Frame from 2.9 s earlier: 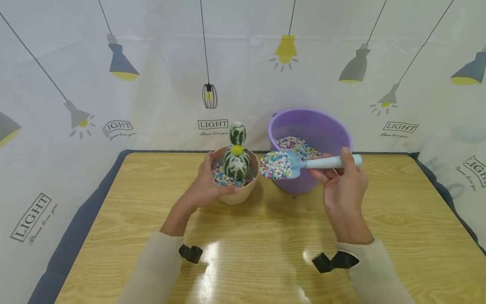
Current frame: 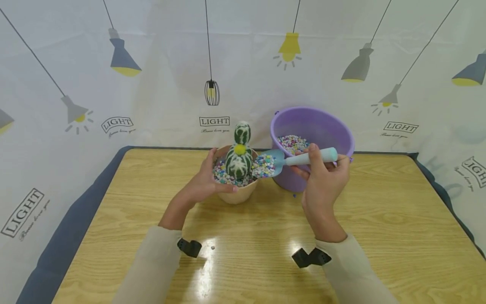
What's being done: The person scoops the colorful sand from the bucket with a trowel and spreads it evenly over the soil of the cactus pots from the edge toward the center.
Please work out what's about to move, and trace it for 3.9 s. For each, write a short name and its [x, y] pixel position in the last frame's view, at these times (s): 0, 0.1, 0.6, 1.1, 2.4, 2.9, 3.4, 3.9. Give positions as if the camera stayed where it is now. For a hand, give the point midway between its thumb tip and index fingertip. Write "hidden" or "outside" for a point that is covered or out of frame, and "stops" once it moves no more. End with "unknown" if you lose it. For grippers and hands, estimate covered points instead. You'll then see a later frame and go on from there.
light blue trowel: [287, 161] [287, 161] [286, 159] [286, 155] [291, 146] [303, 142] [308, 138] [313, 137]
right hand: [313, 148] [313, 148] [311, 147] [308, 145] [311, 135] [331, 124] [340, 117] [349, 115]

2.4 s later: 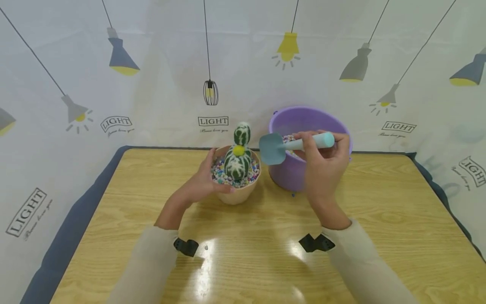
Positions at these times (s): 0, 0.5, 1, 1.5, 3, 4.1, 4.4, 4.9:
light blue trowel: [289, 146] [301, 141] [306, 137] [311, 136] [330, 120] [318, 133] [318, 133] [318, 129]
right hand: [309, 135] [329, 124] [338, 117] [347, 115] [352, 95] [324, 108] [322, 110] [326, 106]

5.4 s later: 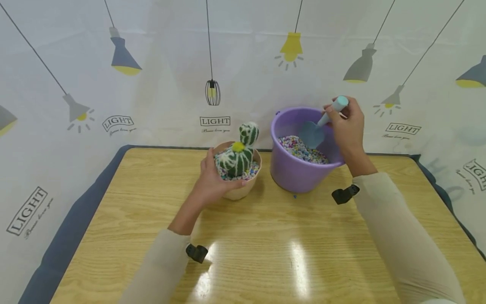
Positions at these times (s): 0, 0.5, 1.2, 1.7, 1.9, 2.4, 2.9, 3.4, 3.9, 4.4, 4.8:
light blue trowel: [320, 124] [316, 125] [312, 131] [314, 136] [315, 138] [319, 139] [319, 141] [318, 141] stops
right hand: [325, 105] [319, 108] [312, 114] [315, 114] [316, 114] [321, 113] [323, 114] [325, 113] stops

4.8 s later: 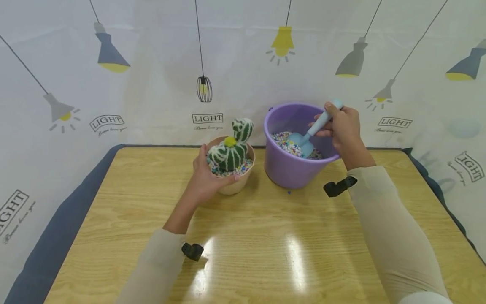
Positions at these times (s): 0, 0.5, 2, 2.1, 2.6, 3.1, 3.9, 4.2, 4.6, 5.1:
light blue trowel: [308, 136] [307, 134] [311, 123] [311, 123] [314, 123] [315, 130] [317, 144] [315, 149] [313, 155] [307, 161]
left hand: [223, 158] [223, 159] [228, 160] [228, 160] [227, 160] [228, 162] [228, 162] [229, 162] stops
right hand: [321, 108] [323, 108] [336, 105] [337, 105] [343, 104] [346, 112] [350, 125] [348, 130] [344, 136] [340, 145]

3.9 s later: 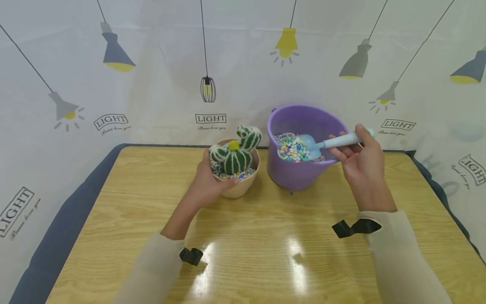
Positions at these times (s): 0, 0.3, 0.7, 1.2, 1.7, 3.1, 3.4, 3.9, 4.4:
light blue trowel: [320, 145] [318, 150] [316, 156] [310, 162] [303, 167] [292, 168] [291, 166] stops
right hand: [354, 127] [352, 132] [348, 137] [343, 146] [334, 151] [320, 151] [319, 149] [316, 145] [315, 146]

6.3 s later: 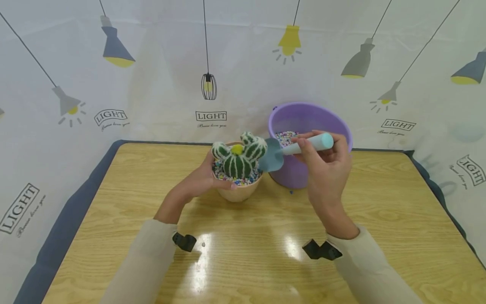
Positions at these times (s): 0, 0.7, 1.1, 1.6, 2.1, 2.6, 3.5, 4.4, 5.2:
light blue trowel: [286, 150] [304, 138] [311, 135] [311, 133] [314, 131] [316, 130] [322, 120] [324, 117] [318, 113]
right hand: [305, 137] [334, 116] [343, 114] [342, 116] [345, 115] [348, 113] [351, 105] [344, 98] [329, 94]

